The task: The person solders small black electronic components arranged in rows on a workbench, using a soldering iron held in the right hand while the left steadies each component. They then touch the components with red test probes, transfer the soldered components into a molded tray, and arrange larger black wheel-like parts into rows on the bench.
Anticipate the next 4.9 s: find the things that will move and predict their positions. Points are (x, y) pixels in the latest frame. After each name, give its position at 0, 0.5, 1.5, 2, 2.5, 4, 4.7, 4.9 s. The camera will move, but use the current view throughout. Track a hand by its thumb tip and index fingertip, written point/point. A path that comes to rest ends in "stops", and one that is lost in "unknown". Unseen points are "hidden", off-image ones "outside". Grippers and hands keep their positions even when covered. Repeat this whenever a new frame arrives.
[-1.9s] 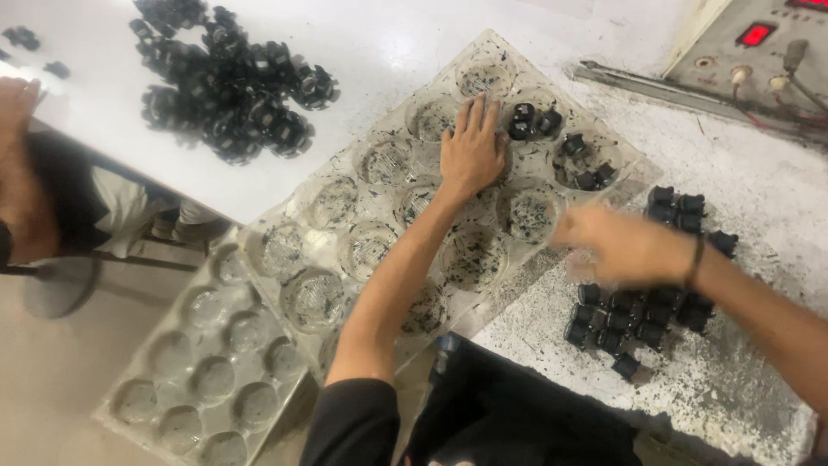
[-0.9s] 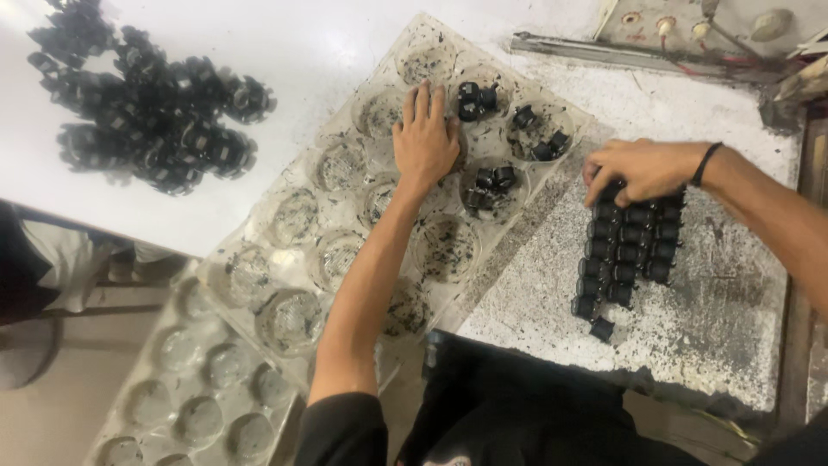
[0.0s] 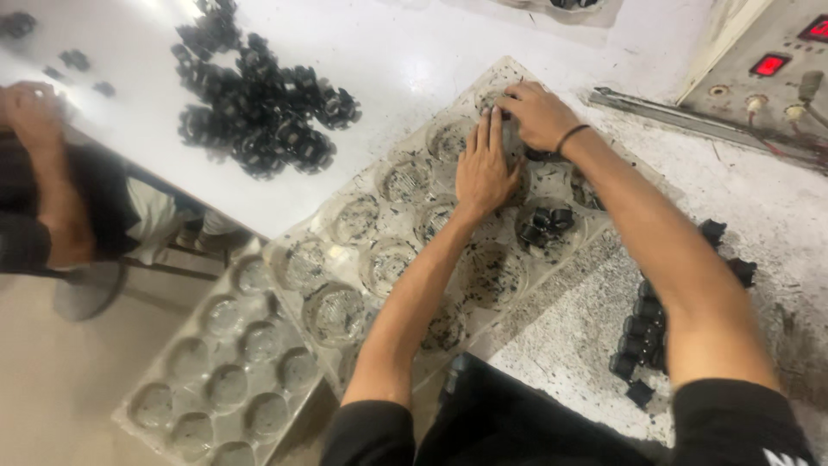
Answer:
bunch of small black components: hidden (654, 307) (503, 163) stops
bunch of small black components: hidden hidden (618, 351) (462, 141) hidden hidden (453, 137) (453, 137)
bunch of small black components: hidden (708, 243) (710, 265) (495, 277) (533, 250) stops
bunch of small black components: hidden hidden hidden (699, 295) (699, 334) (466, 209) stops
bunch of small black components: hidden hidden hidden hidden hidden (691, 322) (675, 338) (685, 257)
bunch of small black components: hidden hidden hidden hidden (663, 388) (663, 388) (672, 389) (669, 369)
left hand: (524, 157)/(492, 106) (556, 192)/(548, 170) (603, 371)/(621, 336) (490, 159)/(465, 137) (498, 134)/(459, 129) (503, 129)/(467, 125) (647, 424)/(683, 392) (662, 417)/(687, 385)
right hand: (517, 116)/(490, 99) (652, 328)/(627, 317) (718, 287)/(685, 272) (513, 300)/(489, 293) (693, 343)/(662, 325) (497, 328)/(475, 317) (672, 358)/(646, 334) (658, 274)/(666, 250)

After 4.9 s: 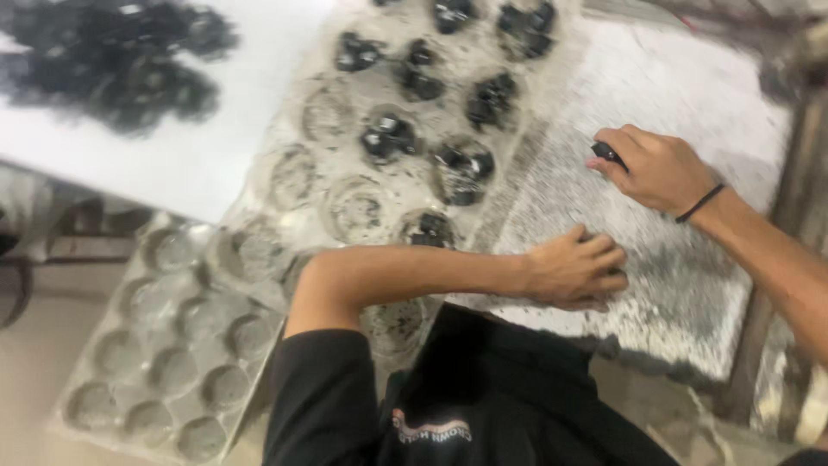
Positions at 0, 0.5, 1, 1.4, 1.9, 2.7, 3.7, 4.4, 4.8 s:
clear molded plastic tray: (388, 149) (388, 149) (390, 152) (350, 137) outside outside outside stops
bunch of small black components: (608, 153) (297, 110) (280, 77) (280, 77) hidden hidden hidden hidden hidden
bunch of small black components: (598, 265) (431, 224) (319, 191) (319, 191) hidden hidden hidden hidden hidden
left hand: (595, 308)/(615, 275) (460, 224)/(447, 213) (255, 275)/(201, 286) (257, 283)/(241, 254) outside (218, 63)/(197, 50) (316, 40)/(291, 70) outside (89, 13)/(41, 7)
right hand: (585, 174)/(592, 148) (339, 117)/(313, 103) (543, 22)/(576, 5) outside outside outside (380, 242)/(344, 207) (355, 255)/(323, 218) (353, 253)/(321, 219)

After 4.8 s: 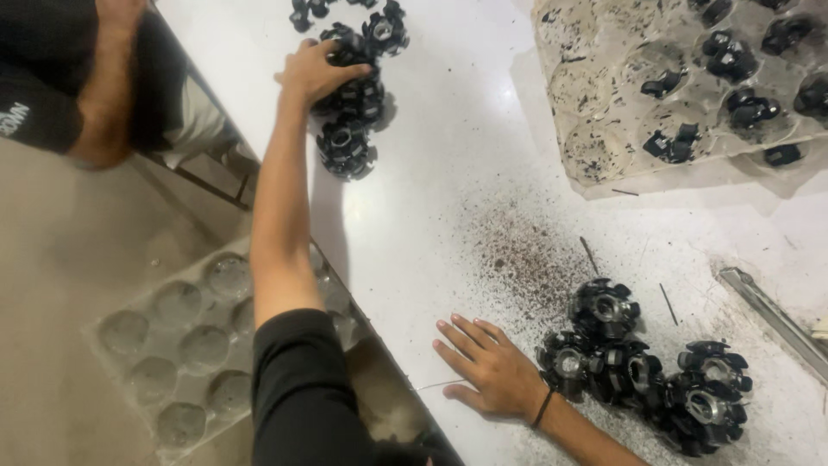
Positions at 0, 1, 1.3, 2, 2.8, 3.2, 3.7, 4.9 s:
black wheel-like part: hidden hidden hidden (705, 406) outside outside outside outside
black wheel-like part: hidden hidden hidden hidden (720, 440) outside outside outside
black wheel-like part: hidden hidden hidden hidden hidden (674, 412) (674, 412) outside
black wheel-like part: hidden (433, 202) (502, 217) (544, 224) stops
left hand: (380, 74)/(347, 43) (456, 262)/(457, 195) (563, 286)/(543, 207) (688, 416)/(685, 364) (693, 458)/(688, 423) outside outside outside
right hand: (445, 392)/(437, 341) (443, 382)/(440, 334) (531, 381)/(528, 374) (662, 413)/(710, 382) outside outside outside outside

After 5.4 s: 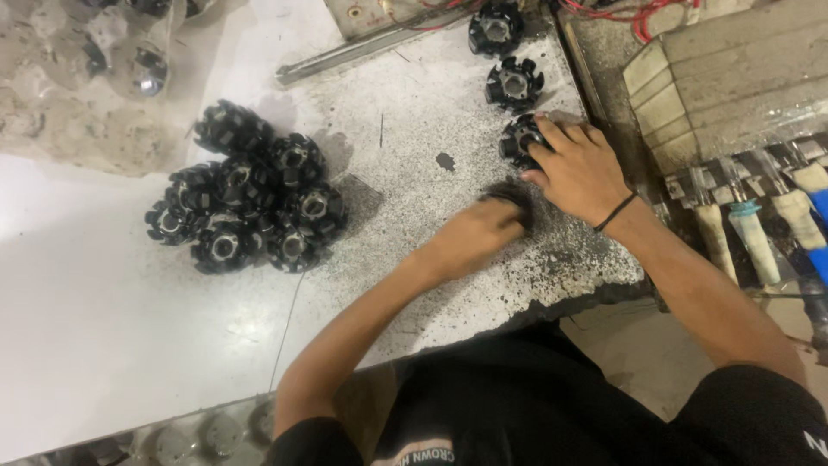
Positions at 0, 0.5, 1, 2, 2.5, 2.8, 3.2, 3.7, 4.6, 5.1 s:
black wheel-like part: (507, 207) (549, 198) (541, 195) (549, 193) stops
black wheel-like part: (314, 207) (314, 207) (317, 196) (568, 254) stops
black wheel-like part: (294, 246) (294, 246) (294, 245) (294, 244) (433, 204) (427, 117) (435, 108) (445, 49) (440, 44) (440, 44)
black wheel-like part: hidden hidden hidden hidden (298, 237) (379, 213) (457, 174) (457, 104) stops
black wheel-like part: hidden hidden hidden hidden hidden hidden hidden hidden (483, 192) (463, 154)
black wheel-like part: (296, 158) (296, 158) (296, 158) (296, 158) (296, 158) (296, 158) (296, 158) (296, 158) (296, 158) (309, 170)
left hand: (496, 237)/(509, 232) (530, 167)/(529, 140) (352, 200)/(325, 190) (384, 212)/(346, 191) (335, 243)/(302, 231) (393, 237)/(383, 220) (446, 139)/(440, 113) (449, 77)/(449, 44) (462, 149)/(455, 117) (363, 186)/(343, 135)
right hand: (532, 180)/(537, 152) (529, 228)/(552, 209) (538, 223)/(551, 198) (545, 264)/(558, 238) (446, 227)/(451, 197) (440, 146)/(444, 124) (466, 213)/(474, 182) (450, 142)/(470, 119) (487, 215)/(487, 179) (470, 192)/(476, 156)

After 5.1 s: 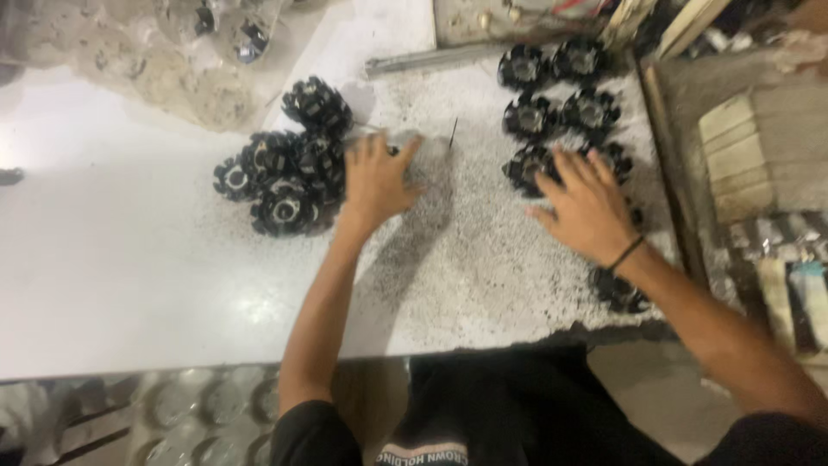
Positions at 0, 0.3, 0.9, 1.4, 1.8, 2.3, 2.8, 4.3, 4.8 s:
black wheel-like part: (382, 158) (478, 221) (540, 226) (540, 220) stops
black wheel-like part: hidden hidden hidden (394, 173) (561, 294) (549, 281) (554, 283) stops
black wheel-like part: hidden hidden hidden hidden hidden hidden hidden (467, 135) (468, 104)
black wheel-like part: hidden hidden hidden hidden (336, 168) (336, 168) (336, 168) (348, 180) (474, 178)
left hand: (420, 186)/(414, 134) (487, 247)/(478, 194) (472, 179)/(466, 139) (408, 196)/(407, 187) (540, 268)/(545, 242) (534, 249)/(534, 217) (535, 249)/(540, 222) (377, 200)/(357, 184) (466, 129)/(470, 102)
right hand: (527, 209)/(538, 177) (528, 200)/(542, 179) (525, 262)/(543, 232) (534, 252)/(544, 225) (547, 330)/(561, 296) (521, 308)/(547, 294) (525, 301)/(551, 287) (475, 164)/(472, 141) (474, 209)/(489, 182)

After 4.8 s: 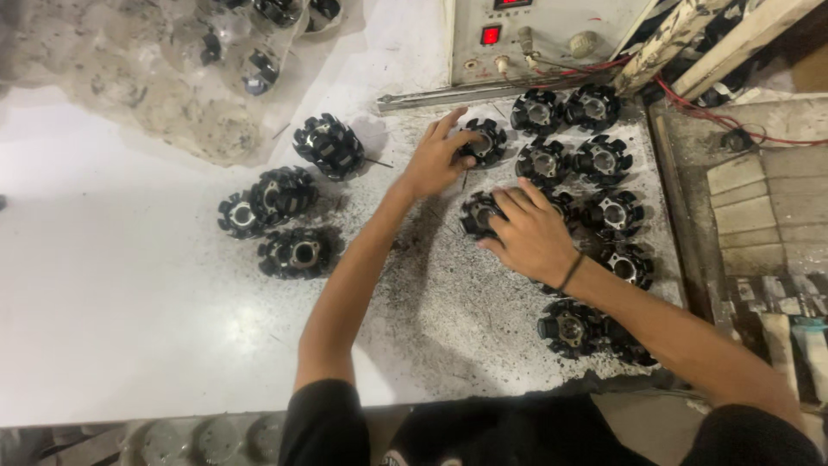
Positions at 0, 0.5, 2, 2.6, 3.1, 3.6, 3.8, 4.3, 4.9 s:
black wheel-like part: (480, 142) (483, 117) stops
black wheel-like part: (485, 216) (486, 170) stops
black wheel-like part: (326, 141) (326, 141) (496, 218) stops
black wheel-like part: hidden hidden (371, 167) (502, 289) (502, 278) (498, 272) (498, 272) (497, 267) hidden
black wheel-like part: hidden hidden hidden (374, 186) (374, 186) (387, 206) (473, 325) (506, 331) (501, 332)
black wheel-like part: (299, 252) (299, 252) (299, 252) (299, 252) (299, 252) (299, 252) (299, 252) (299, 252) (401, 263)
left hand: (475, 164)/(480, 138) (456, 135)/(453, 104) (393, 186)/(369, 168) (486, 240)/(484, 211) (490, 182)/(489, 163) (409, 226)/(389, 220) (485, 350)/(468, 320) (488, 295)/(494, 267) (402, 285)/(406, 230)
right hand: (483, 245)/(498, 218) (485, 207)/(500, 178) (485, 250)/(498, 219) (494, 321)/(505, 279) (487, 305)/(508, 283) (498, 309)/(507, 277) (512, 302)/(507, 274) (493, 362)/(506, 331) (439, 288)/(432, 252)

